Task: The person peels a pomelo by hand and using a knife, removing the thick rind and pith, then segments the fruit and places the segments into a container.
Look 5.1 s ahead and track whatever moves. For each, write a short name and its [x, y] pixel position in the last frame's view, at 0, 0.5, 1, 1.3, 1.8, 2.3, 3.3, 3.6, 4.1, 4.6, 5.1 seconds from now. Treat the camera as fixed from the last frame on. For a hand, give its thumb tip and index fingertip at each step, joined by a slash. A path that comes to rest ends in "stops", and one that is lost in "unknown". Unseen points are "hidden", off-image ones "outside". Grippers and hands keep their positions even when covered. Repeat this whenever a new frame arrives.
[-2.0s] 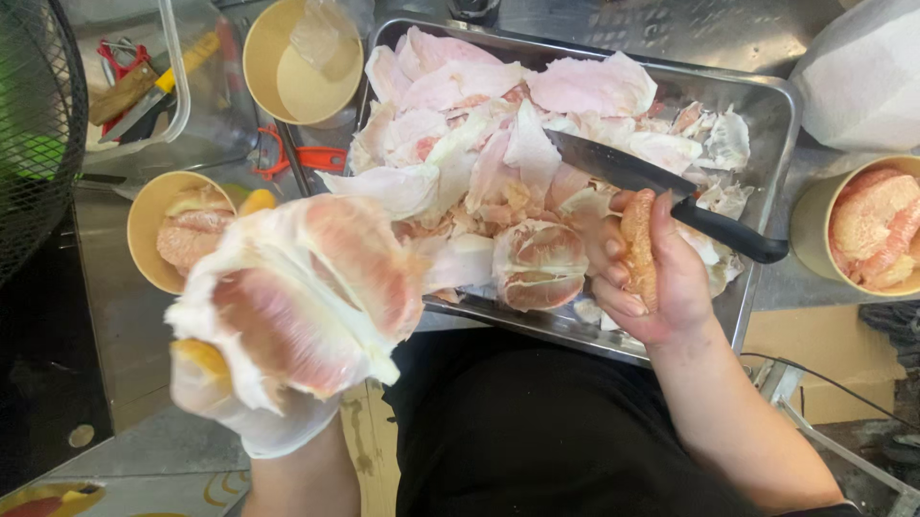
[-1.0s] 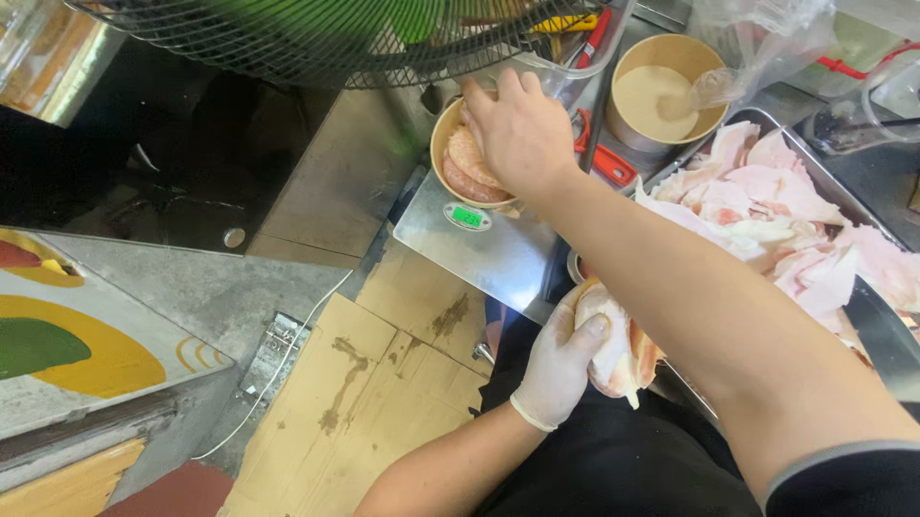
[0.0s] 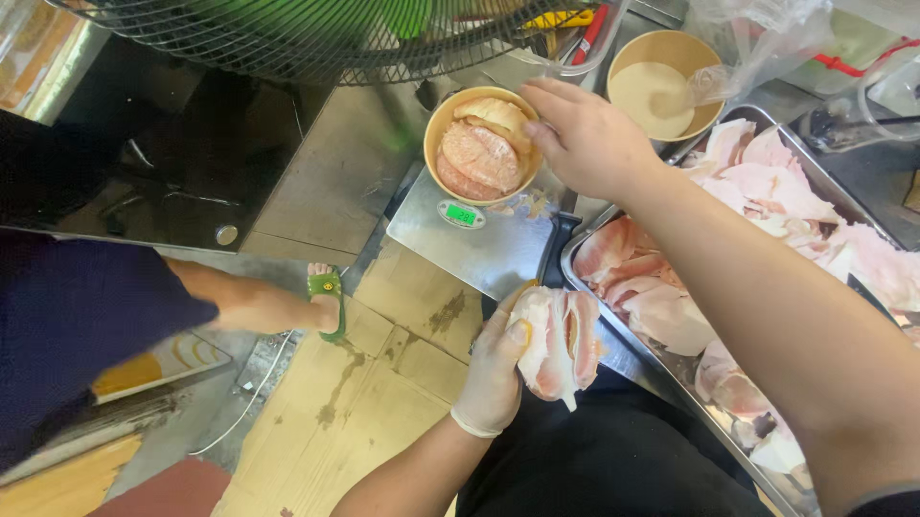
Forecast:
partly peeled pomelo chunk: [555, 342] [553, 342] [586, 293] [730, 309] [798, 355] [792, 357] [730, 343] [747, 321] [712, 288] [726, 303] [840, 425]
black-handled kitchen knife: [871, 299] [871, 299] [871, 299] [871, 299] [871, 299] [871, 299] [871, 299] [871, 299] [909, 411] [875, 425] [884, 430]
thin pink pomelo membrane: hidden hidden hidden hidden [798, 357] [803, 367] [881, 339] [862, 327] stops
left hand: [520, 325]/[537, 289] [519, 326]/[532, 290] [527, 274]/[575, 247] [715, 309]/[696, 247] [848, 386]/[772, 288] [811, 358]/[773, 287] [692, 284]/[721, 281] [702, 279]/[732, 263] [661, 242]/[708, 237] [713, 288]/[689, 233] [768, 450]/[917, 413]
right hand: [530, 130]/[527, 88] [476, 168]/[470, 113] [689, 190]/[683, 152] [736, 361]/[777, 310] [808, 404]/[817, 386] [839, 385]/[851, 378] [903, 360]/[916, 361] [865, 377]/[881, 391] [859, 442]/[911, 404] [846, 456]/[905, 423] outside/[790, 338]

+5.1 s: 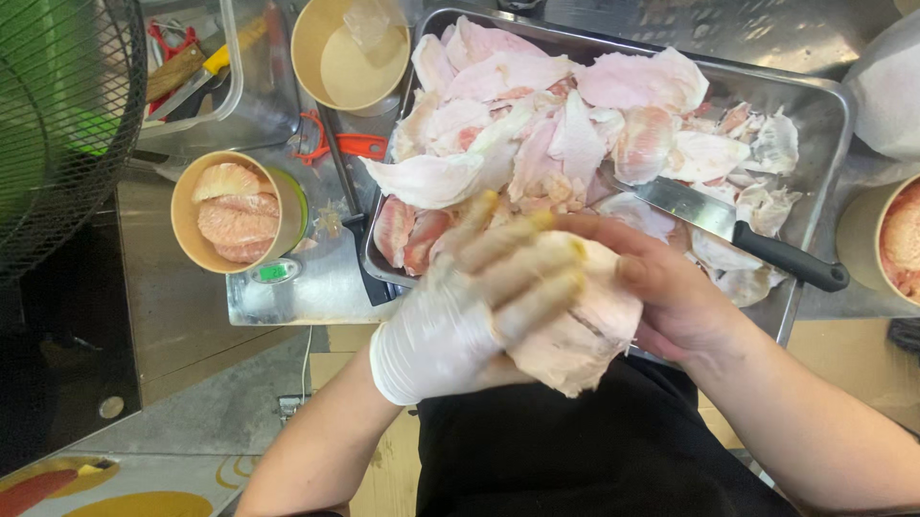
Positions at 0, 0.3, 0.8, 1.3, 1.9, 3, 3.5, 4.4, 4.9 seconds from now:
partly peeled pomelo chunk: [572, 309] [546, 262] [549, 281] [547, 285] [552, 284] [559, 301] [561, 294] [557, 265] [555, 272]
left hand: [546, 361]/[571, 283] [535, 334]/[478, 213] [537, 333]/[515, 239] [533, 320]/[521, 243] [537, 332]/[528, 235] [534, 311]/[536, 246] [539, 307]/[531, 251] [552, 318]/[513, 215] [540, 290]/[516, 227]
right hand: [628, 261]/[541, 227] [588, 297]/[586, 183] [547, 319]/[559, 225] [561, 305]/[566, 233] [563, 290]/[570, 224] [573, 324]/[572, 253] [573, 320]/[576, 245] [577, 256]/[582, 194] [565, 285]/[580, 213]

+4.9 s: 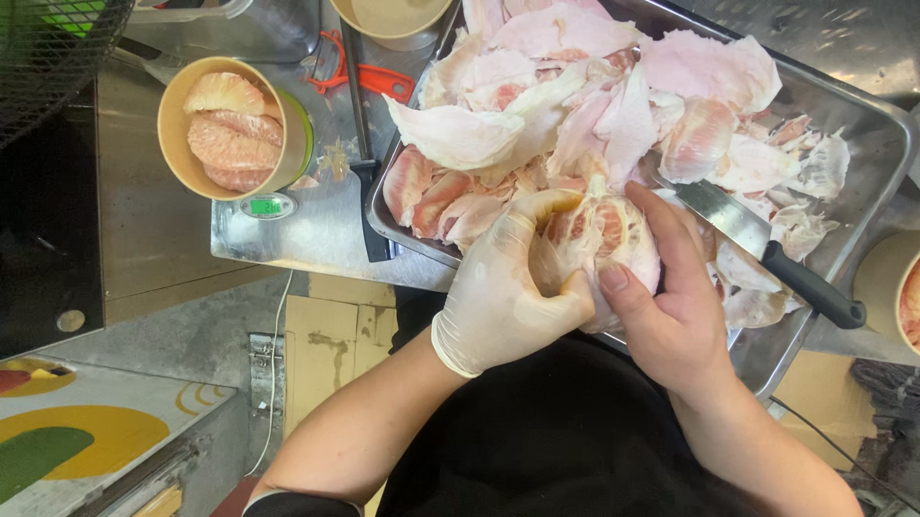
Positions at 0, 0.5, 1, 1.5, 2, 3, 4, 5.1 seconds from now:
partly peeled pomelo chunk: [597, 256] [581, 261] [584, 259] [579, 242] [589, 238] [611, 262] [589, 279] [608, 267]
left hand: [577, 273]/[567, 198] [563, 286]/[556, 207] [570, 282]/[551, 210] [546, 246]/[541, 232] [541, 261]/[513, 175] [590, 320]/[589, 192] [554, 281]/[570, 192] [590, 274]/[576, 198]
right hand: [603, 272]/[635, 195] [592, 278]/[620, 200] [598, 270]/[633, 198] [577, 258]/[610, 196] [634, 232]/[638, 173] [616, 282]/[646, 211] [667, 270]/[620, 199] [640, 263]/[634, 193]

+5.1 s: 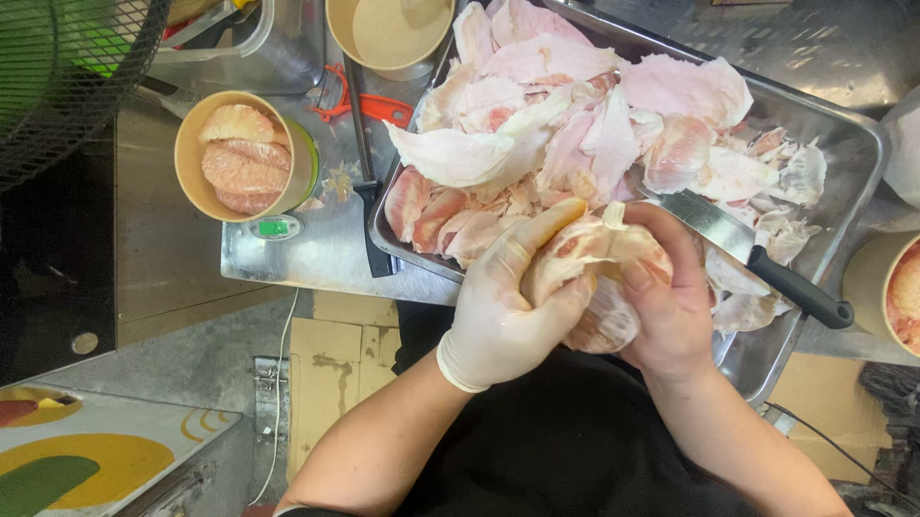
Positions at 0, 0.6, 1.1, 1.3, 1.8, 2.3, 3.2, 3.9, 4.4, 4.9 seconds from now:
partly peeled pomelo chunk: [601, 276] [659, 268] [601, 240] [582, 269] [636, 306] [785, 176] [793, 169] stops
black-handled kitchen knife: [747, 251] [747, 251] [747, 251] [747, 251] [747, 251] [747, 251] [747, 251] [747, 251] [747, 251] [769, 254]
pomelo wedge with membrane: hidden [502, 194] [498, 214] [498, 214] [498, 214] [519, 210] [587, 260] [614, 323] [543, 252] [500, 234]
white pomelo membrane scrap: hidden hidden hidden hidden hidden hidden [565, 235] [492, 122] [543, 130] [543, 130]
left hand: [585, 283]/[570, 213] [503, 207]/[495, 137] [613, 307]/[590, 220] [532, 289]/[565, 230] [620, 341]/[608, 266] [498, 256]/[498, 235] [566, 267]/[557, 205] [455, 145]/[450, 77] [506, 220]/[560, 205] [456, 188]/[520, 186]
right hand: [632, 273]/[626, 209] [770, 218]/[682, 189] [656, 239]/[656, 194] [620, 249]/[616, 204] [656, 305]/[653, 251] [824, 164]/[795, 161] [592, 275]/[582, 227] [639, 341]/[602, 303] [603, 322]/[617, 260] [771, 284]/[780, 231]

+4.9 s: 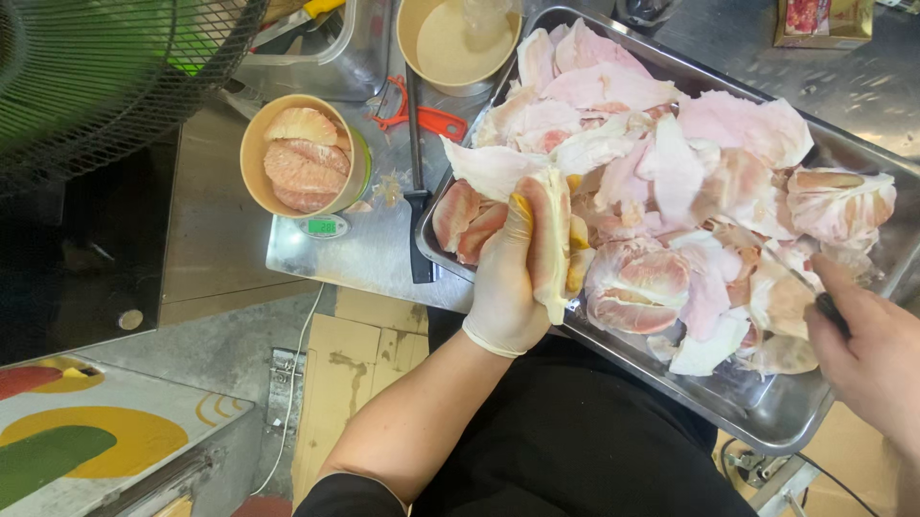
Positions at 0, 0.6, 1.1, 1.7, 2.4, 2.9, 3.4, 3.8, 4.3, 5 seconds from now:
black-handled kitchen knife: [808, 284] [636, 343] [642, 343] [612, 334] [620, 317] [637, 310] [626, 299] [638, 296] [648, 323] [641, 301]
pomelo wedge with membrane: [548, 241] [565, 237] [578, 242] [597, 259] [606, 266] [593, 262] [595, 327] [595, 332] [605, 279] [593, 335]
thin strip of white pith: hidden hidden hidden [611, 313] [621, 312] [618, 309] [622, 315] [641, 317] hidden hidden
left hand: [510, 193]/[571, 196] [525, 201]/[575, 184] [568, 215]/[594, 200] [573, 240]/[604, 224] [578, 258]/[607, 272] [585, 295]/[598, 299] [573, 270]/[600, 281] [594, 298]/[618, 294] [584, 304]/[597, 299] [591, 300]/[611, 289]
right hand: [809, 315]/[821, 262] [644, 390]/[646, 299] [645, 388]/[660, 304] [619, 374]/[634, 292] [632, 358]/[642, 275] [646, 351]/[658, 267] [634, 345]/[655, 257] [651, 342]/[661, 263] [652, 360]/[662, 272] [644, 341]/[650, 265]

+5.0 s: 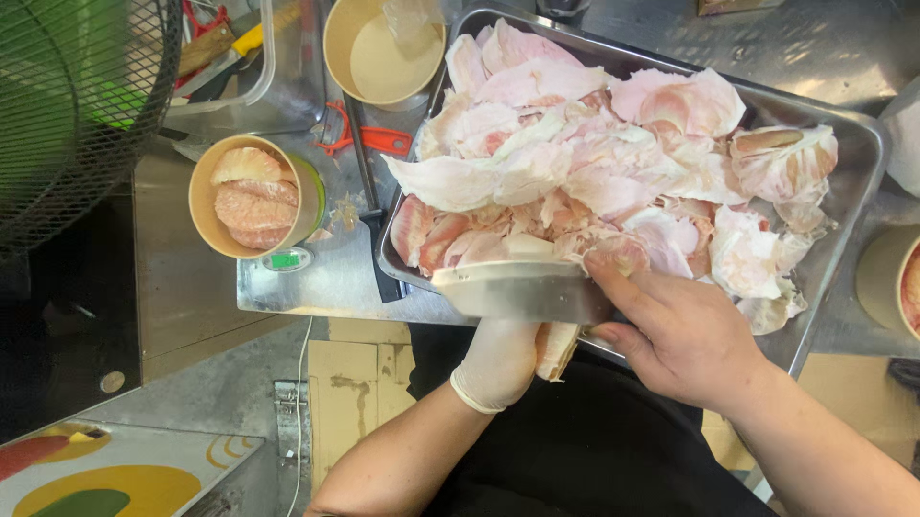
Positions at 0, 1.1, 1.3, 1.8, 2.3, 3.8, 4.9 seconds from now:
black-handled kitchen knife: [595, 294] [625, 323] [631, 331] [595, 326] [601, 321] [697, 209] [702, 206]
pomelo wedge with membrane: [558, 333] [556, 278] [558, 282] [562, 283] [558, 279] [555, 283] [566, 281]
left hand: [550, 299]/[571, 284] [541, 299]/[558, 303] [543, 299]/[560, 280] [547, 310]/[561, 308] [541, 307]/[560, 304] [530, 248]/[568, 245] [583, 301]/[550, 228]
right hand: [606, 333]/[599, 257] [631, 364]/[644, 259] [631, 371]/[644, 262] [597, 366]/[616, 262] [596, 356]/[602, 265] [679, 253]/[730, 186] [582, 297]/[595, 271]

